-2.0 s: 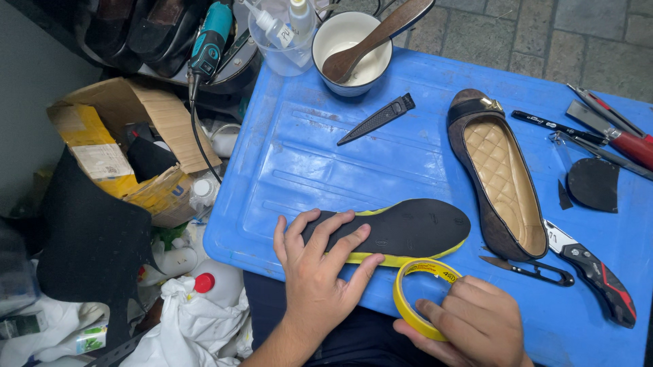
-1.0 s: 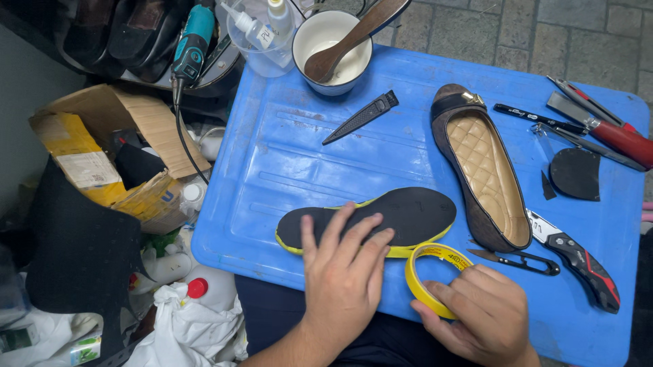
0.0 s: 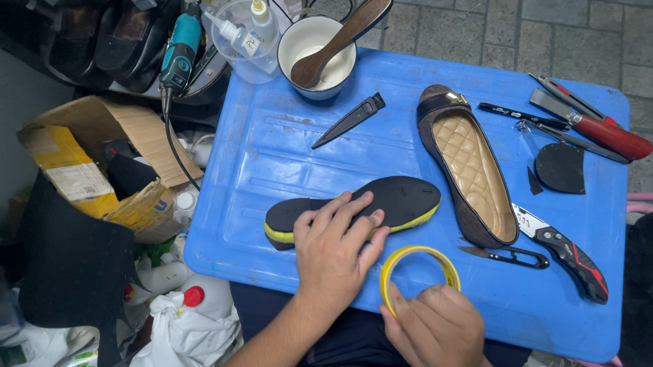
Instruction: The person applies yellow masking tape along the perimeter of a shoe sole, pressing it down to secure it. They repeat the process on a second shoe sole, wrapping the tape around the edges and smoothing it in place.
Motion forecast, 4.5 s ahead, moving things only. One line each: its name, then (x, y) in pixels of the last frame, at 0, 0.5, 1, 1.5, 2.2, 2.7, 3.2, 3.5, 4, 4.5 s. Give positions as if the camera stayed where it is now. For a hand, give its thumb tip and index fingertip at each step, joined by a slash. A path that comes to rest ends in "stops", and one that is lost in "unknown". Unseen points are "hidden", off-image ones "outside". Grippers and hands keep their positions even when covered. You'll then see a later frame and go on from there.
brown ballet flat with black sole: (353, 212) (352, 209) (350, 207) (335, 213) (368, 211) (368, 227) (360, 229) (354, 219) (359, 226) (358, 228)
roll of yellow masking tape: (420, 284) (421, 257) (421, 280) stops
left hand: (384, 231)/(377, 215) (381, 239)/(374, 206) (348, 235)/(334, 202) (309, 238)/(263, 183) (414, 184)/(416, 137) (420, 191)/(419, 157) (400, 237)/(426, 155) (378, 226)/(413, 145) (371, 189)/(418, 168) (388, 217)/(414, 165)
right hand: (386, 302)/(390, 284) (399, 293)/(407, 273) (369, 237)/(365, 220) (368, 242)/(374, 183) (415, 221)/(442, 153) (435, 208)/(428, 169) (430, 208)/(416, 190) (433, 210)/(413, 169) (421, 217)/(425, 166) (421, 205)/(420, 167)

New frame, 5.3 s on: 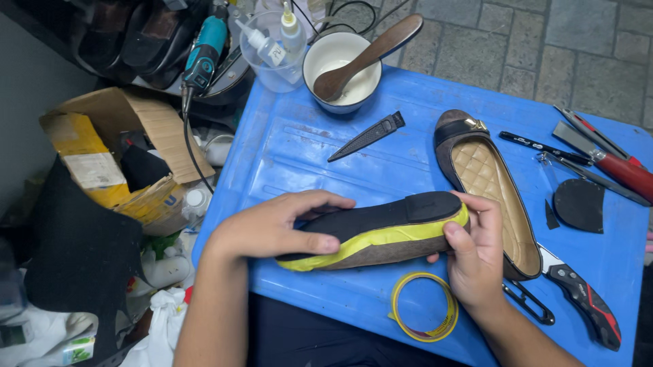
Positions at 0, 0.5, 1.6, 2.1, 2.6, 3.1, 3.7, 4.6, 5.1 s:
brown ballet flat with black sole: (372, 232) (367, 236) (260, 182) (246, 185) stops
brown ballet flat with black sole: (486, 190) (486, 190) (503, 184) (495, 191) (461, 196) (403, 220) (424, 213) (388, 242) (403, 231)
roll of yellow masking tape: (424, 307) (424, 307) (424, 307) (424, 307) (340, 200) (455, 200) (514, 208) (496, 214) (504, 224)
left hand: (334, 250)/(351, 207) (294, 270)/(287, 218) (288, 204)/(288, 137) (383, 267)/(367, 247) (321, 183)/(314, 184) (437, 183)/(417, 180) (398, 214)/(421, 175) (466, 250)/(461, 210) (455, 228)/(448, 201)
right hand: (451, 225)/(454, 197) (451, 231)/(455, 199) (509, 209)/(519, 199) (531, 195)/(544, 175) (482, 218)/(481, 180) (453, 215)/(482, 172) (503, 203)/(502, 196) (482, 210)/(502, 202) (482, 209)/(494, 191)

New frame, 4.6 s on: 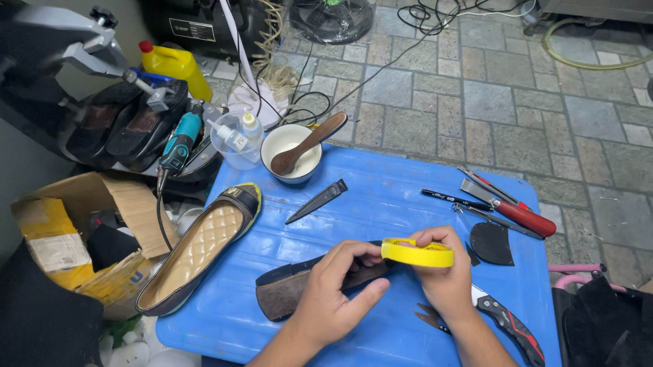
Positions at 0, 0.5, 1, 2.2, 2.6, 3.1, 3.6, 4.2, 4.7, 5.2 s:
brown ballet flat with black sole: (321, 282) (332, 272) stops
roll of yellow masking tape: (417, 252) (419, 259) (419, 263) (424, 288) stops
left hand: (382, 282)/(374, 249) (377, 265)/(370, 244) (360, 282)/(339, 276) (365, 289)/(351, 291) (364, 292)/(349, 298) (365, 291)/(352, 297) (366, 290)/(350, 298) (365, 290)/(349, 300) (355, 288)/(350, 281) (366, 292)/(364, 282)
right hand: (405, 250)/(419, 242) (402, 249)/(410, 232) (428, 245)/(423, 236) (418, 299)/(434, 293) (419, 300)/(438, 294) (419, 299)/(436, 292) (418, 299)/(435, 293) (419, 298)/(433, 291) (416, 299)/(444, 290) (415, 296)/(446, 284)

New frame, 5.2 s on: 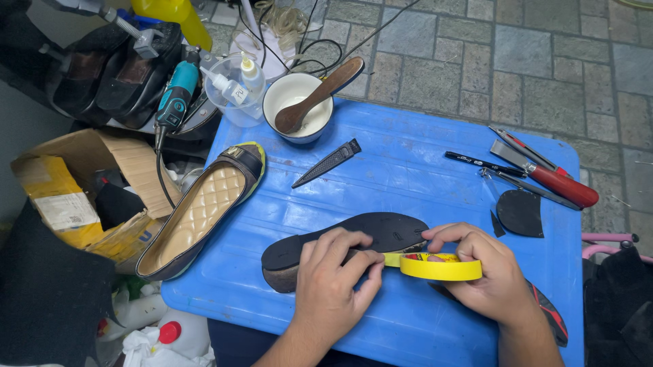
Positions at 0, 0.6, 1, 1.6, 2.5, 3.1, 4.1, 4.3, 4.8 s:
brown ballet flat with black sole: (344, 247) (343, 246) (342, 248) (344, 248) (344, 251) (331, 239) stops
roll of yellow masking tape: (441, 266) (438, 262) (434, 270) (448, 267) (445, 274) (441, 289) (445, 291) (447, 292) (450, 290)
left hand: (379, 269)/(377, 259) (375, 269)/(383, 252) (374, 270)/(381, 255) (377, 270)/(389, 258) (392, 274)/(394, 258) (369, 275)/(366, 260) (373, 272)/(362, 258) (377, 269)/(374, 237) (379, 268)/(380, 232)
right hand: (432, 274)/(468, 263) (426, 269)/(461, 253) (431, 251)/(433, 240) (456, 251)/(450, 247) (437, 265)/(442, 261) (449, 297)/(472, 290) (446, 320)/(473, 307) (485, 314)/(474, 316) (486, 306)/(477, 313)

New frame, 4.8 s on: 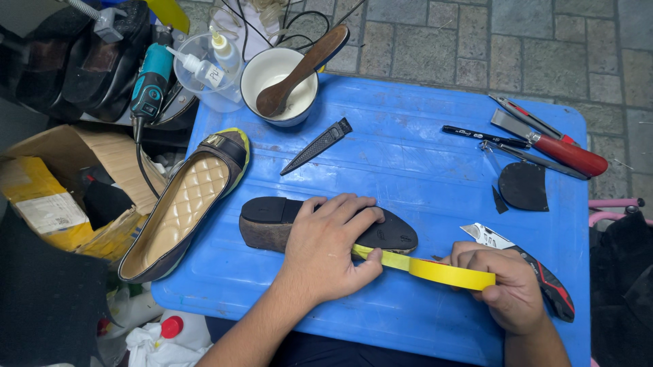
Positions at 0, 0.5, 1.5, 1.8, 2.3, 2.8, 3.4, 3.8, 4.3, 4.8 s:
left hand: (376, 255)/(375, 218) (381, 256)/(377, 215) (383, 257)/(376, 216) (387, 258)/(378, 207) (390, 259)/(379, 207) (390, 255)/(382, 210) (395, 258)/(381, 212) (394, 258)/(381, 212) (396, 260)/(380, 213) (404, 256)/(381, 213)
right hand: (491, 290)/(481, 295) (493, 290)/(477, 290) (483, 311)/(496, 295) (472, 302)/(496, 291) (468, 303)/(498, 291) (470, 292)/(494, 282) (468, 280)/(483, 279) (467, 279)/(485, 279) (463, 276)/(481, 275) (460, 275)/(478, 271)

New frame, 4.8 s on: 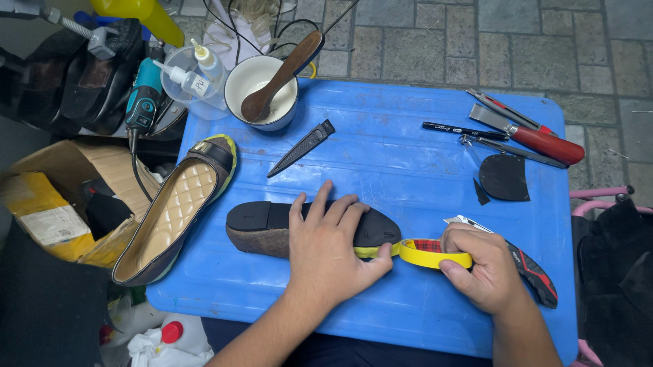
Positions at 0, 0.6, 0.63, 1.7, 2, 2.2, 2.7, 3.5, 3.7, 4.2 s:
brown ballet flat with black sole: (312, 230) (303, 226) (303, 227) (368, 366) (364, 363) (363, 364) (359, 362) (357, 366) stops
roll of yellow masking tape: (436, 254) (429, 254) (429, 255) (443, 351) (438, 334) (433, 326) (423, 318) (407, 297) (405, 292) (402, 284)
left hand: (385, 251)/(362, 210) (379, 253)/(376, 210) (379, 254)/(376, 211) outside/(373, 325) outside/(373, 321) outside/(373, 322) outside/(370, 326) outside/(357, 335) outside/(359, 341) outside/(368, 339)
right hand: (440, 267)/(460, 262) (418, 275)/(457, 262) (419, 271)/(454, 261) (415, 314)/(417, 304) (413, 301)/(416, 286) (410, 294)/(410, 275) (398, 287)/(396, 266) (383, 271)/(380, 253) (381, 268)/(380, 250) (381, 264)/(380, 248)

